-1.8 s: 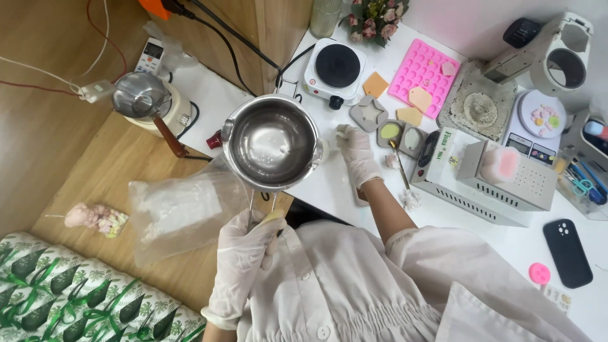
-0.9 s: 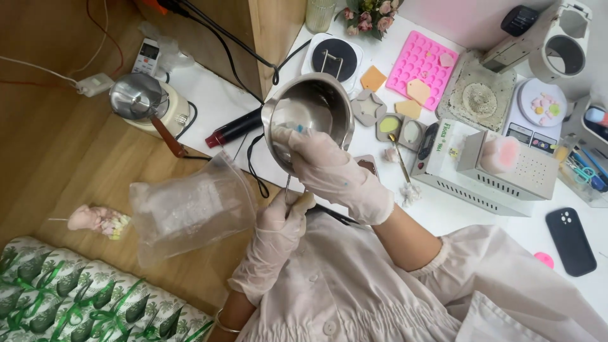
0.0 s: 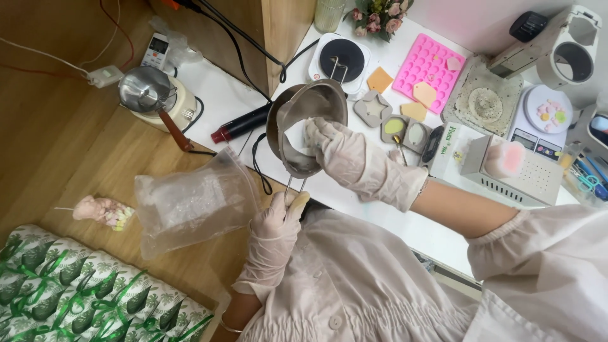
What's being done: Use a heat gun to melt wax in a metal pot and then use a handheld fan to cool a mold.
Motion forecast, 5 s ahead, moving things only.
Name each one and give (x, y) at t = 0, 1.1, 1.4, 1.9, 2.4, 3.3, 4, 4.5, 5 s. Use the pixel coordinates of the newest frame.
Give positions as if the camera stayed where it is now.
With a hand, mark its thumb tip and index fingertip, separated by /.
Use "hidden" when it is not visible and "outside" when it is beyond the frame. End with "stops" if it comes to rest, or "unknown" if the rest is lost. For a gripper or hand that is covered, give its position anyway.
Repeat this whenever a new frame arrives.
steel melting pot with wire handle: (304, 125) (324, 149) (316, 141) (236, 136) (160, 158) (115, 186) (126, 182) (120, 181) (124, 141)
white wiping tissue: (302, 136) (329, 168) (335, 143) (321, 143) (250, 213) (208, 232) (215, 233) (212, 238) (219, 216)
left hand: (301, 207)/(304, 197) (318, 212)/(308, 216) (304, 205)/(304, 215) (279, 204)/(274, 200) (241, 216)/(226, 213) (197, 233)/(185, 234) (201, 232)/(189, 235) (196, 236)/(185, 236) (204, 211)/(192, 212)
right hand: (320, 151)/(307, 136) (324, 186)/(321, 182) (325, 155)/(329, 149) (331, 156)/(309, 135) (253, 202)/(242, 201) outside outside outside (145, 37)/(110, 11)

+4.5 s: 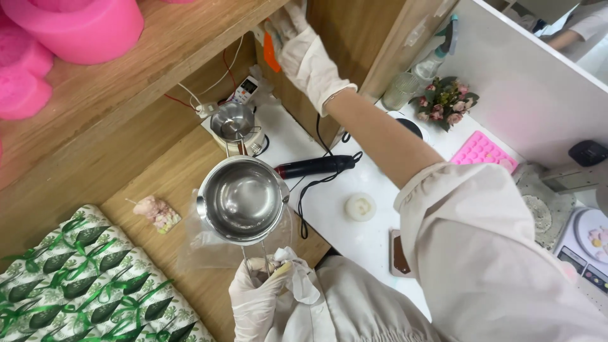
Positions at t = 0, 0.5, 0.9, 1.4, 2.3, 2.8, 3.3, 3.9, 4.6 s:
steel melting pot with wire handle: (242, 199) (270, 173) (338, 155) (391, 173) (396, 188) (396, 188) (375, 177) (383, 207) (400, 197)
white wiping tissue: (297, 275) (321, 259) (356, 245) (447, 205) (447, 192) (456, 198) (458, 230) (379, 211) (402, 189)
left hand: (285, 268)/(274, 264) (309, 249)/(298, 247) (362, 241)/(349, 238) (372, 251)/(379, 239) (389, 263)/(393, 248) (390, 264)/(393, 247) (370, 251)/(376, 238) (365, 263)/(367, 263) (382, 263)/(386, 255)
right hand: (301, 29)/(286, 9) (315, 103)/(302, 83) (357, 268)/(359, 220) (441, 200)/(451, 191) (429, 198)/(433, 195) (438, 200)/(436, 196) (454, 226)/(446, 206) (391, 216)/(377, 205) (404, 200)/(402, 184)

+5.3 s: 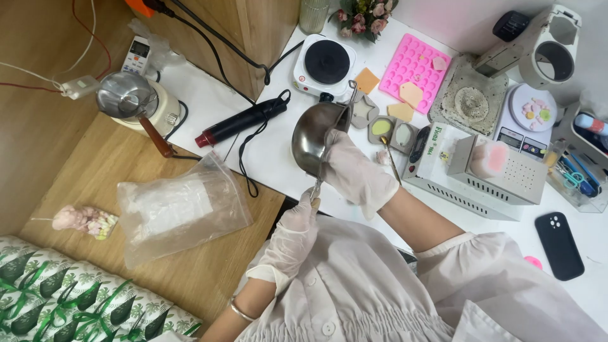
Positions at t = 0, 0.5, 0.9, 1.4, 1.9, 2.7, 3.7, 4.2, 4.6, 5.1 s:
steel melting pot with wire handle: (319, 139) (284, 129) (265, 101) (291, 113) (312, 123) (286, 123) (385, 172) (332, 122) (327, 112) (321, 97)
white wiping tissue: (331, 120) (358, 122) (383, 137) (320, 110) (304, 90) (320, 116) (269, 198) (320, 142) (316, 134) (312, 126)
left hand: (314, 207)/(309, 193) (293, 187)/(302, 190) (282, 174)/(299, 187) (307, 182)/(329, 192) (320, 194)/(334, 218) (287, 192)/(296, 225) (320, 205)/(324, 218) (323, 182)/(326, 208) (321, 172)/(325, 196) (316, 172)/(325, 176)
right hand: (313, 164)/(318, 144) (357, 147)/(359, 119) (397, 139)/(394, 117) (312, 114)/(322, 104) (294, 94)/(298, 91) (317, 133)/(313, 129) (288, 208)/(268, 210) (320, 144)/(321, 129) (314, 142)/(310, 122) (309, 133)/(303, 123)

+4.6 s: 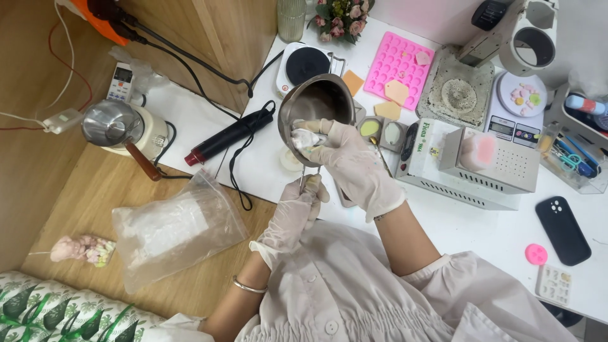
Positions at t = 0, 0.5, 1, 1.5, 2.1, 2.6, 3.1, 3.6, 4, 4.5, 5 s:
steel melting pot with wire handle: (316, 116) (310, 102) (317, 108) (314, 125) (316, 123) (290, 107) (304, 109) (305, 122) (306, 131) (312, 135) (317, 140)
white wiping tissue: (306, 139) (303, 130) (335, 136) (319, 101) (324, 133) (335, 138) (335, 102) (331, 108) (328, 102) (332, 97) (327, 100)
left hand: (315, 176)/(321, 199) (311, 176)/(320, 179) (315, 168)/(324, 194) (305, 182)/(313, 207) (314, 187)/(323, 203) (299, 167)/(311, 186) (310, 175)/(322, 195) (310, 184)/(322, 203) (312, 191)/(321, 212) (317, 195)/(324, 215) (312, 202)/(318, 225)
right hand: (303, 146)/(299, 127) (301, 138)/(293, 128) (351, 140)/(323, 141) (335, 111)/(315, 102) (331, 138)/(325, 133) (347, 148)/(331, 140) (332, 111)/(339, 102) (331, 119)/(335, 99) (329, 114)/(335, 78) (324, 105)/(333, 76) (319, 113)/(324, 87)

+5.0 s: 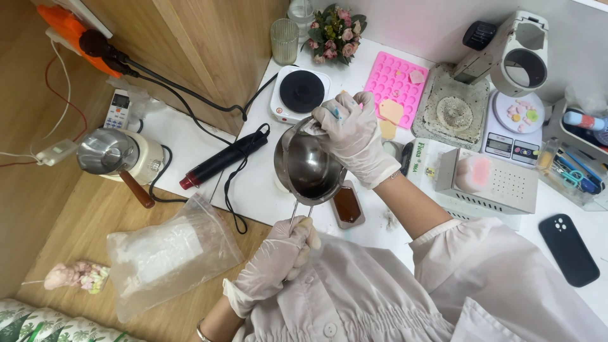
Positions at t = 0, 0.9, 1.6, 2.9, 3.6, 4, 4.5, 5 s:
steel melting pot with wire handle: (310, 161) (296, 140) (300, 136) (313, 145) (322, 131) (328, 142) (335, 169) (320, 164)
white wiping tissue: (319, 123) (356, 113) (299, 163) (339, 141) (296, 124) (301, 160) (313, 165) (311, 181)
left hand: (306, 223)/(312, 245) (291, 204)/(297, 230) (305, 206)/(312, 215) (303, 203)/(310, 205) (328, 204)/(333, 229) (322, 213)/(320, 239) (319, 225)/(315, 249) (314, 225)/(320, 228)
right hand: (312, 135)/(316, 111) (352, 119)/(353, 92) (300, 171)/(295, 158) (346, 143)/(338, 140) (298, 118)/(299, 110) (312, 164)/(296, 164) (318, 182)/(307, 179) (310, 186)/(310, 184)

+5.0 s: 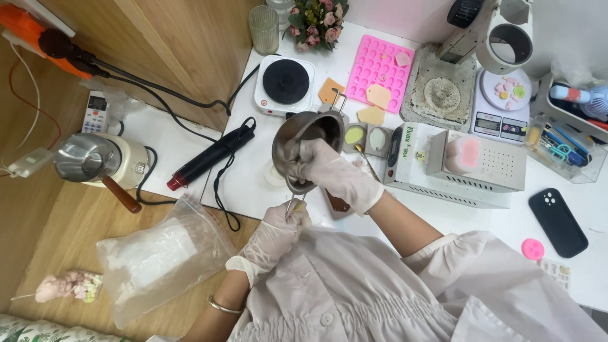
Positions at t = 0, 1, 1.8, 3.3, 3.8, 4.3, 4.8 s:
steel melting pot with wire handle: (307, 149) (289, 87) (269, 80) (269, 80) hidden hidden hidden
white wiping tissue: (297, 166) (399, 215) (377, 211) (405, 326) outside outside (446, 298)
crumpled used tissue: hidden (396, 205) (378, 207) (410, 327) outside outside (450, 300)
small pinkish tissue wad: (359, 164) (359, 164) (359, 164) hidden outside outside (446, 298)
left hand: (304, 211)/(310, 214) (305, 126)/(303, 134) (313, 130)/(294, 112) (363, 237)/(357, 234) (459, 335)/outside outside (450, 304)/(448, 297)
right hand: (297, 171)/(297, 170) (406, 225)/(401, 214) (366, 216)/(371, 210) (402, 332)/(406, 330) outside outside outside

